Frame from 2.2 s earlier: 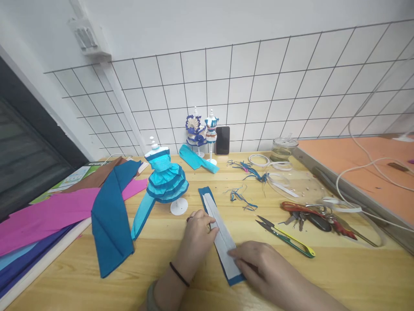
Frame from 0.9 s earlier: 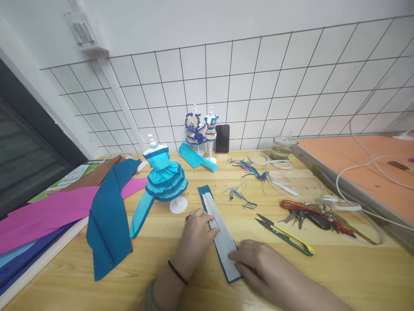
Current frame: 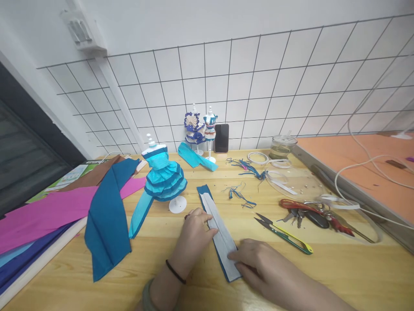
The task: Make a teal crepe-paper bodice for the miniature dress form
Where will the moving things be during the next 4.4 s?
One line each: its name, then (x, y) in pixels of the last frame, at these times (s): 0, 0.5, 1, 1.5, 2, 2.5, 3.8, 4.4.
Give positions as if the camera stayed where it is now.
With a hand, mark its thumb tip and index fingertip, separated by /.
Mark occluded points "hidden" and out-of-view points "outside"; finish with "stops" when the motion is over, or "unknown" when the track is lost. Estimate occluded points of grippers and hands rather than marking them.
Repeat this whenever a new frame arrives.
left hand: (216, 229)/(217, 218) (214, 228)/(215, 219) (218, 231)/(227, 231) (233, 271)/(226, 229) (229, 255)/(226, 222) (230, 236)/(218, 207) (208, 193)/(206, 188) (210, 191)/(209, 195)
right hand: (241, 263)/(232, 271) (241, 264)/(237, 276) (242, 266)/(235, 275) (247, 255)/(242, 269) (239, 270)/(232, 277) (238, 269)/(237, 282) stops

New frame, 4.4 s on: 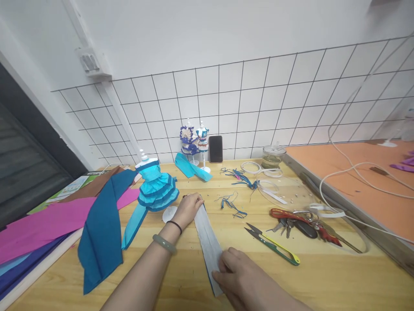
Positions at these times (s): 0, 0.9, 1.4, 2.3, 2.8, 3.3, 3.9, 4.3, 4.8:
left hand: (203, 201)/(202, 205) (203, 201)/(203, 202) (211, 242)/(210, 222) (213, 239)/(212, 216) (213, 239)/(210, 211) unknown
right hand: (224, 281)/(225, 293) (219, 284)/(214, 278) (217, 284)/(213, 277) (216, 284)/(212, 275) (215, 284)/(211, 273) (215, 283)/(210, 273) (218, 293)/(210, 272) (214, 290)/(209, 272) (215, 290)/(208, 271)

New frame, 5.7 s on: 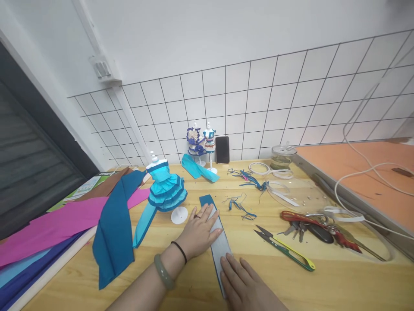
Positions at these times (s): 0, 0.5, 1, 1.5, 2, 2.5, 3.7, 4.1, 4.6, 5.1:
dark teal crepe-paper strip: (218, 241) (219, 241) (220, 240) (219, 241) (217, 242) (221, 240) (229, 227) (225, 229) (223, 223) (226, 225)
white paper strip: (219, 246) (220, 244) (221, 246) (221, 247) (220, 247) (210, 227) (237, 233) (243, 236) (262, 212) (260, 179)
left hand: (222, 231)/(220, 213) (230, 241)/(220, 211) (227, 238)/(220, 212) unknown
right hand: (226, 290)/(219, 274) (226, 291)/(219, 274) (227, 291)/(221, 274) (232, 303)/(224, 281) (230, 283)/(228, 292) (246, 245)/(242, 245) (256, 217)/(263, 228) (249, 224)/(250, 224) (274, 205)/(274, 204) (288, 172)/(288, 173)

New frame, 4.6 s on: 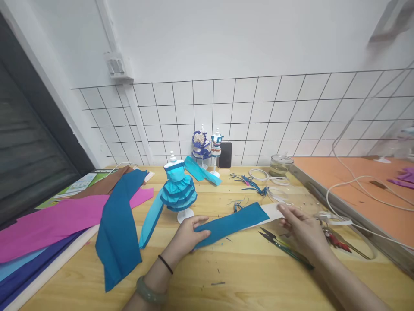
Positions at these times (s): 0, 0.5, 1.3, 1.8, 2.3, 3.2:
dark teal crepe-paper strip: (231, 224) (234, 226) (224, 236) (243, 244) (241, 259) (229, 265)
white paper strip: (267, 214) (265, 183) (239, 201) stops
left hand: (213, 232)/(211, 218) (213, 232)/(214, 221) (214, 242)/(218, 241) (210, 225)/(209, 222) (210, 233)/(209, 215) (187, 215)/(180, 223)
right hand: (279, 208)/(278, 208) (292, 179)/(291, 180) (229, 239)/(222, 228) (252, 250)/(257, 253) (257, 268)/(258, 271) (249, 262)/(249, 267)

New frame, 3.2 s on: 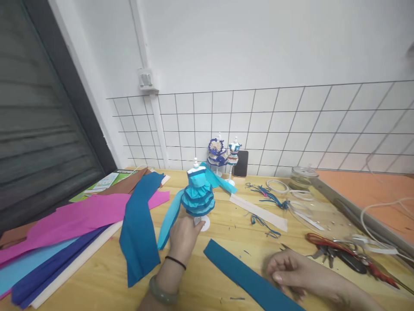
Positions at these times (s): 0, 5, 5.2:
left hand: (204, 221)/(196, 229) (185, 246)/(188, 255) (207, 248)/(208, 248)
right hand: (272, 279)/(271, 285) (260, 274)/(257, 279) (267, 283)/(262, 285)

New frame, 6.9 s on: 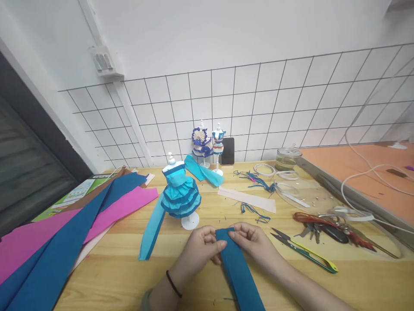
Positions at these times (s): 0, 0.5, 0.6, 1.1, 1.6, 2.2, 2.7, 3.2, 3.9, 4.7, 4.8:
dark teal crepe-paper strip: (239, 274) (233, 273) (232, 273) (233, 271) (233, 273) (236, 260) (236, 248) (219, 235) (220, 224) (216, 219) (217, 219)
left hand: (228, 240)/(222, 237) (228, 241)/(226, 240) (227, 241)/(226, 241) (227, 240)/(225, 246) (227, 239)/(227, 238) (235, 256)/(225, 257) (239, 262)/(232, 262) (221, 230)/(217, 232) (231, 246)/(228, 242) (225, 239)/(221, 230) (226, 239)/(221, 230)
right hand: (230, 232)/(228, 236) (228, 239)/(225, 240) (227, 239)/(225, 240) (228, 233)/(226, 237) (229, 233)/(228, 234) (237, 219)/(235, 222) (232, 224)/(238, 239) (229, 230)/(227, 214) (229, 233)/(227, 214) (236, 237)/(229, 214) (238, 238)/(228, 220)

